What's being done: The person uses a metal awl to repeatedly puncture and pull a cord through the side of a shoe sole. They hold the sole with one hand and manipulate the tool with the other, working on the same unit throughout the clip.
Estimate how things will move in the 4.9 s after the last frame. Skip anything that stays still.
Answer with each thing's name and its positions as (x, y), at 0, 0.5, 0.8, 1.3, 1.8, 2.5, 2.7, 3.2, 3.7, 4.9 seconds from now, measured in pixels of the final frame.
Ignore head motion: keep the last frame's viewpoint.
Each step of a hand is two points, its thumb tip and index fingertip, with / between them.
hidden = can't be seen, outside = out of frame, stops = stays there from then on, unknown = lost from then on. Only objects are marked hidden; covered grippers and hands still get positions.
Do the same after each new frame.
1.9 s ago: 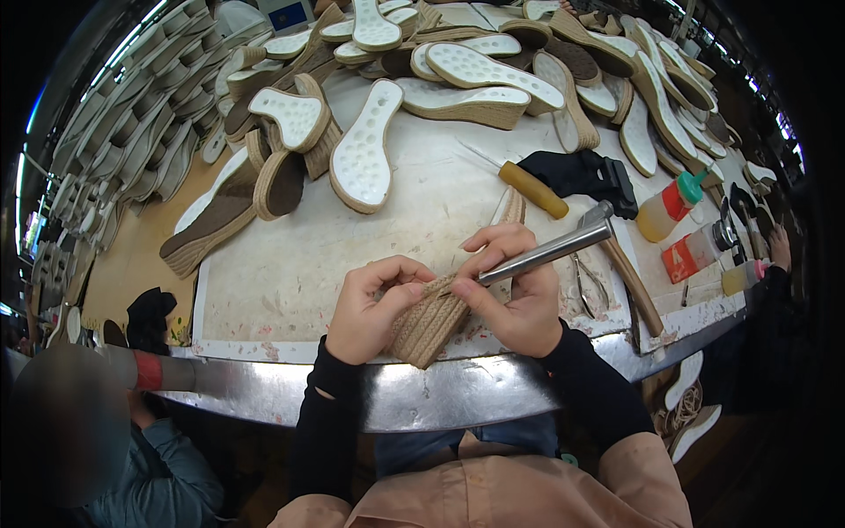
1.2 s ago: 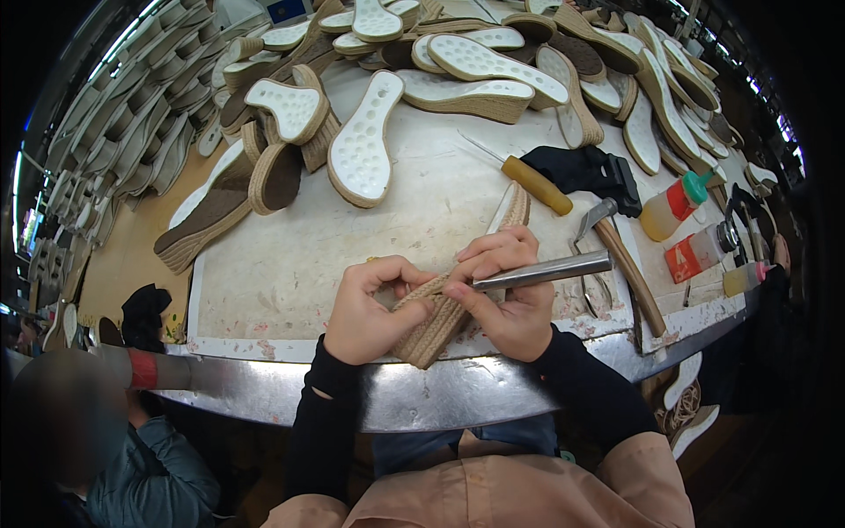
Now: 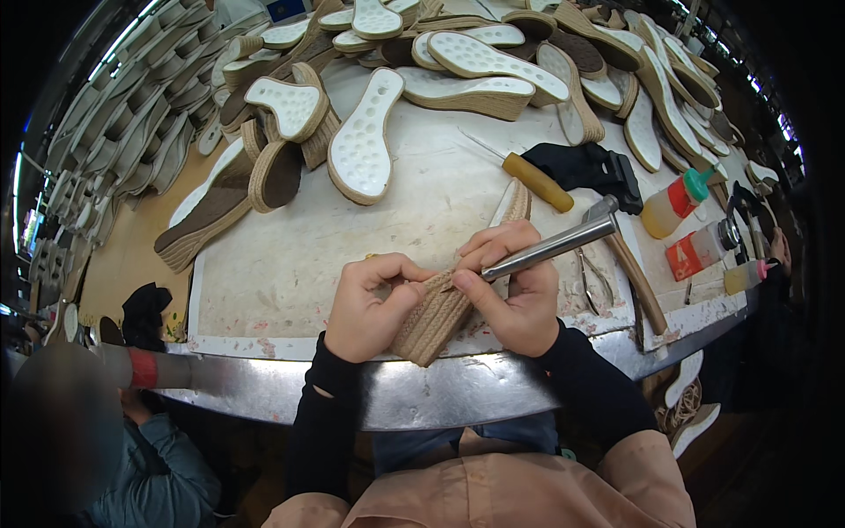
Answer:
steel rod tool: (549, 248) (540, 250) (537, 250) (533, 227) (530, 232) (539, 232) (537, 233) (527, 232) (529, 238) (544, 238)
right hand: (457, 279)/(473, 270) (452, 281)/(468, 272) (450, 281)/(464, 270) (452, 271)/(475, 243) (447, 278)/(467, 251) (453, 275)/(477, 243) (455, 275)/(478, 246) (447, 271)/(469, 244) (454, 268)/(475, 247) (458, 272)/(487, 251)

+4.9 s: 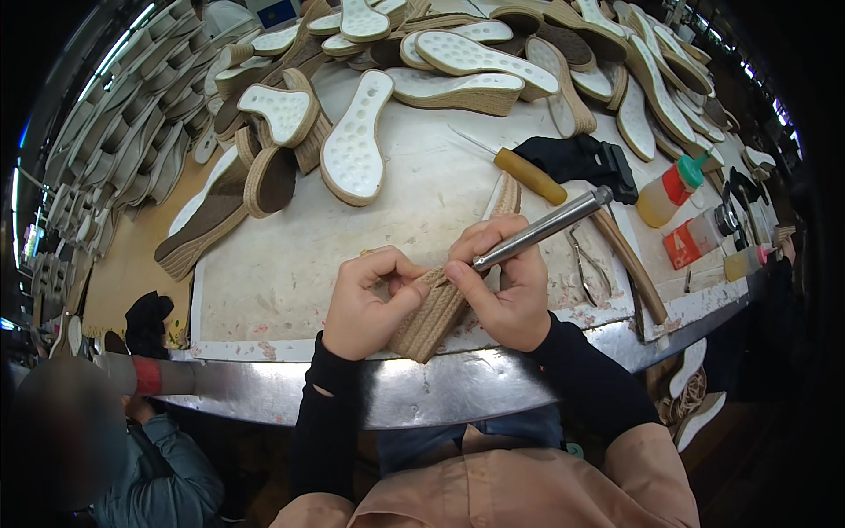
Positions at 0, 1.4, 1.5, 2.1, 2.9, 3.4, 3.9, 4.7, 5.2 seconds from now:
steel rod tool: (536, 231) (517, 222) (517, 222) (544, 220) (532, 228) (535, 225) stops
left hand: (423, 290)/(418, 283) (426, 293)/(415, 290) (426, 291)/(415, 290) (423, 297)/(427, 273) stops
right hand: (452, 268)/(479, 246) (447, 268)/(471, 241) (447, 268)/(472, 241) (463, 259)/(489, 224) (451, 269)/(472, 242) (453, 266)/(476, 238) (448, 265)/(471, 243) (450, 263)/(474, 236) (455, 267)/(471, 252)

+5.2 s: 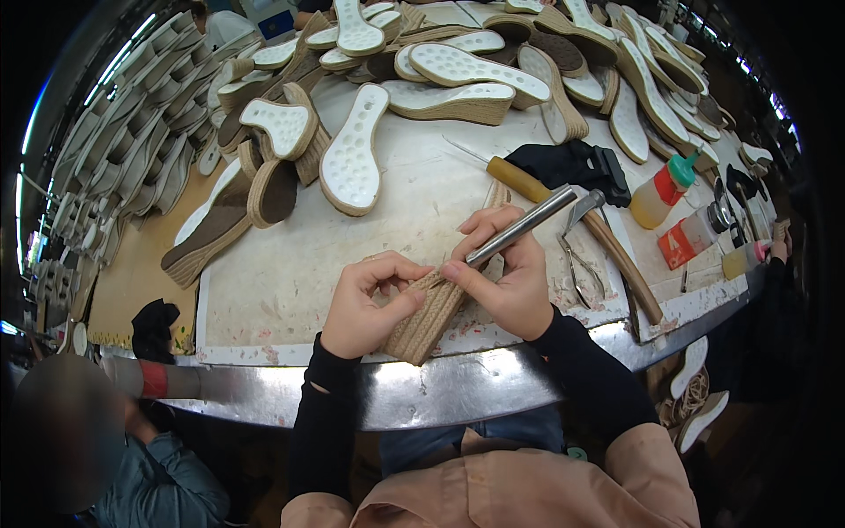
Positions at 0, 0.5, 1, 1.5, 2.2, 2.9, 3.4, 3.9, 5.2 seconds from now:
steel rod tool: (520, 226) (522, 229) (536, 224) (525, 223) (536, 219) (519, 205) (533, 214) (523, 208) (538, 215)
left hand: (421, 296)/(428, 277) (429, 297)/(427, 283) (428, 287)/(434, 271) (436, 293)/(444, 272) (442, 295)/(449, 264) (440, 289)/(445, 270) (432, 279)/(446, 262) (434, 288)/(441, 271) (436, 285)/(448, 262)
right hand: (447, 272)/(463, 258) (449, 267)/(471, 236) (462, 263)/(488, 231) (456, 261)/(478, 233) (464, 262)/(486, 230) (455, 255)/(477, 223) (459, 256)/(486, 226) stops

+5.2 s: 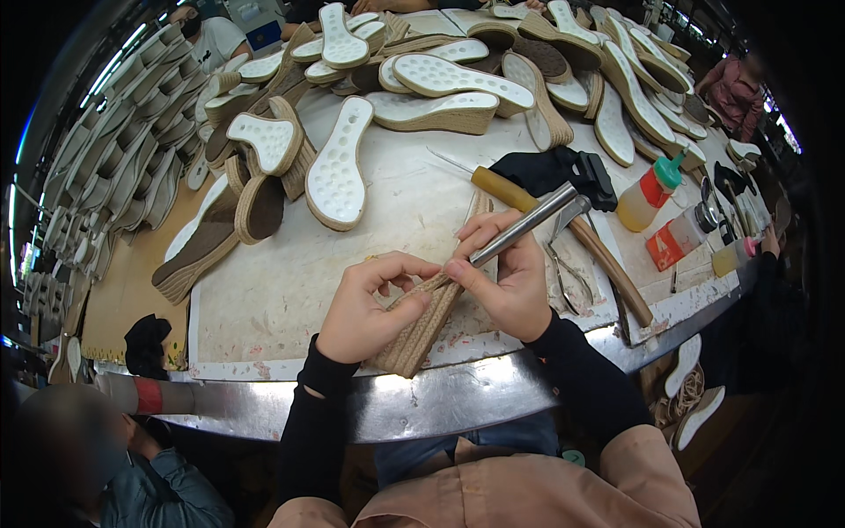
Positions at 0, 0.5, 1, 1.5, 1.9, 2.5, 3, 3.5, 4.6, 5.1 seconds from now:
steel rod tool: (523, 224) (523, 226) (524, 226) (542, 199) (533, 203) (531, 203) (522, 186) (524, 193) (518, 183) (527, 184)
left hand: (423, 298)/(435, 275) (428, 294)/(432, 277) (427, 286)/(433, 276) (436, 291)/(439, 272) (445, 288)/(447, 261) (440, 285)/(444, 265) (439, 278)/(443, 261) (442, 279)/(444, 260) (445, 276)/(444, 262) (446, 273)/(443, 260)
right hand: (450, 269)/(473, 235) (453, 266)/(481, 236) (453, 268)/(475, 237) (477, 242)/(500, 212) (467, 251)/(491, 217) (464, 249)/(489, 216) (460, 234)/(480, 203) (463, 244)/(484, 208) (463, 237)/(480, 204) (466, 231)/(485, 200)

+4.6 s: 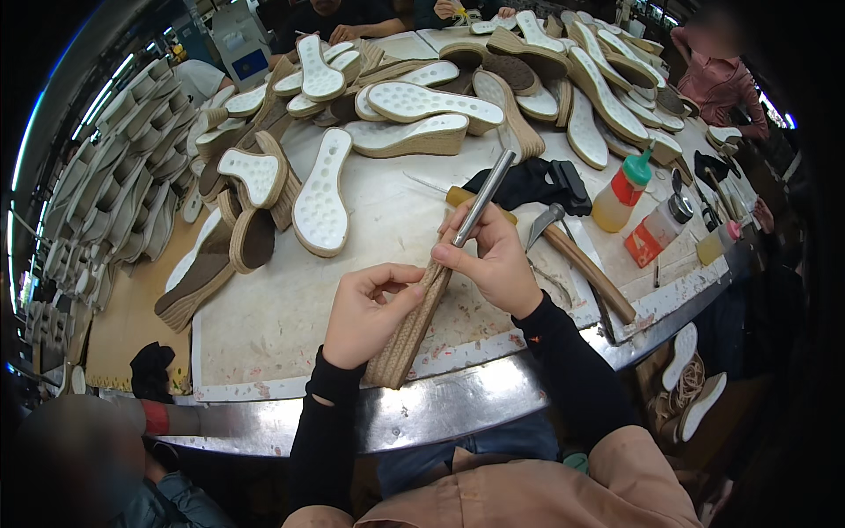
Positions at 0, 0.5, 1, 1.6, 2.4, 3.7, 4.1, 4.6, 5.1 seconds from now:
steel rod tool: (485, 199) (493, 199) (493, 202) (491, 209) (495, 213) (512, 196) (505, 208) (501, 215) (505, 209)
right hand: (437, 255)/(451, 223) (439, 249)/(456, 219) (440, 254)/(460, 224) (440, 262)/(457, 232) (440, 268)/(459, 235) (461, 238)/(481, 214) (452, 262)/(468, 232) (445, 272)/(461, 248) (455, 259)/(472, 232)

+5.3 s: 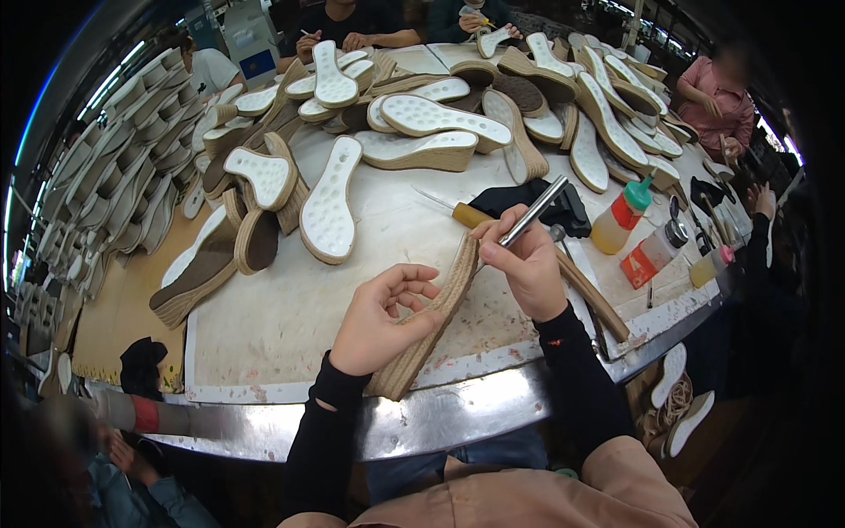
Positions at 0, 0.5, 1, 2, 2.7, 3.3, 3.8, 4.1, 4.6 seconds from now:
steel rod tool: (533, 211) (513, 226) (513, 226) (515, 234) (504, 232) (511, 215) (517, 216) (526, 215) (529, 215)
left hand: (438, 320)/(434, 280) (436, 308)/(439, 290) (436, 309)/(438, 290) (432, 306)/(434, 294) (432, 310)/(433, 299) (430, 303)/(426, 295) (427, 293)/(429, 292) (423, 282)/(435, 281) (374, 261)/(394, 258)
right hand: (481, 251)/(498, 223) (458, 273)/(479, 248) (458, 274)/(480, 250) (456, 275)/(474, 260) (455, 281)/(470, 255) (465, 248)/(480, 231) (467, 248)/(483, 230) (477, 244)/(492, 227) (485, 240)/(497, 225)

